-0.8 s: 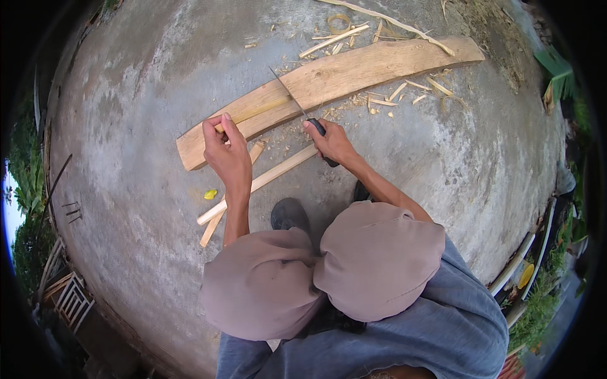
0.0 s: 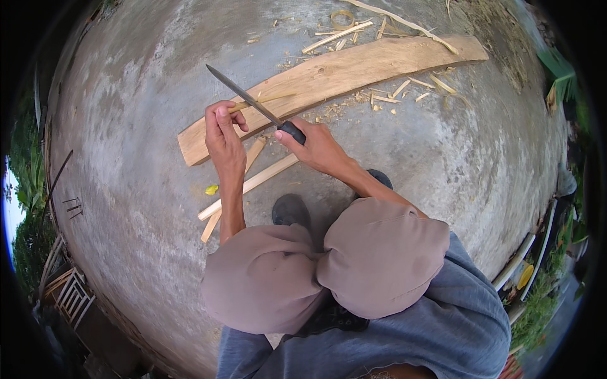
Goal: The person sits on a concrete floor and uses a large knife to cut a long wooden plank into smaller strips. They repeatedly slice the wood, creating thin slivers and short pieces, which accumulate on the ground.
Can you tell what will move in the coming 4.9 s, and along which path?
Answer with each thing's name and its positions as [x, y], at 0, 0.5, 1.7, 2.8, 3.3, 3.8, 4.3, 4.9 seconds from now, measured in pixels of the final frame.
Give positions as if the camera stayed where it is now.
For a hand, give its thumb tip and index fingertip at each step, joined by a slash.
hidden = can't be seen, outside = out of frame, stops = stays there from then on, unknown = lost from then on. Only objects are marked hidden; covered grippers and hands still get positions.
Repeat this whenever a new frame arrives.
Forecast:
large knife with black handle: [264, 110] [307, 113] [313, 115] [303, 124] [323, 109] [339, 101] [340, 103] [341, 109]
short thin wooden strip: [256, 101] [263, 99] [259, 110] [277, 122] [282, 124] [294, 134] [299, 129] [305, 140]
left hand: [223, 106]/[237, 105] [222, 105]/[236, 103] [230, 124]/[235, 131] [255, 148]/[261, 163] [259, 150]/[258, 171] [276, 162]/[289, 174] [307, 165]/[309, 161] [280, 154]/[284, 165]
right hand: [282, 132]/[294, 136] [305, 128]/[315, 139] [314, 130]/[328, 139] [316, 147]/[329, 144] [331, 131]/[344, 136] [337, 114]/[343, 123] [326, 125]/[326, 124] [303, 146]/[304, 154]

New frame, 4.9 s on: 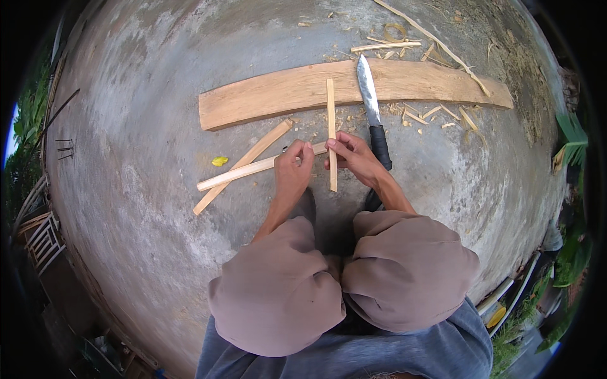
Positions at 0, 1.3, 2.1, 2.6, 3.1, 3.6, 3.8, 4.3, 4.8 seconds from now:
short thin wooden strip: [332, 135] [335, 119] [330, 132] [335, 142] [343, 143] [334, 139] [326, 139] [295, 137] [303, 140]
long pale wooden slat: [263, 165] [272, 136] [268, 145] [274, 141] [284, 140] [278, 137] [275, 137] [257, 131] [260, 135]
left hand: [305, 142]/[305, 154] [276, 129]/[271, 142] [308, 120]/[292, 132] [331, 129]/[302, 133] [319, 130]/[307, 131] [308, 128]/[312, 124] [312, 131]/[310, 126] [287, 119]/[284, 116] [297, 124]/[291, 123]
right hand: [329, 140]/[326, 148] [340, 128]/[337, 134] [334, 140]/[331, 149] [336, 134]/[330, 131] [343, 135]/[341, 136] [335, 136]/[330, 133] [325, 138]/[321, 136] [378, 63]/[379, 65] [366, 38]/[375, 43]

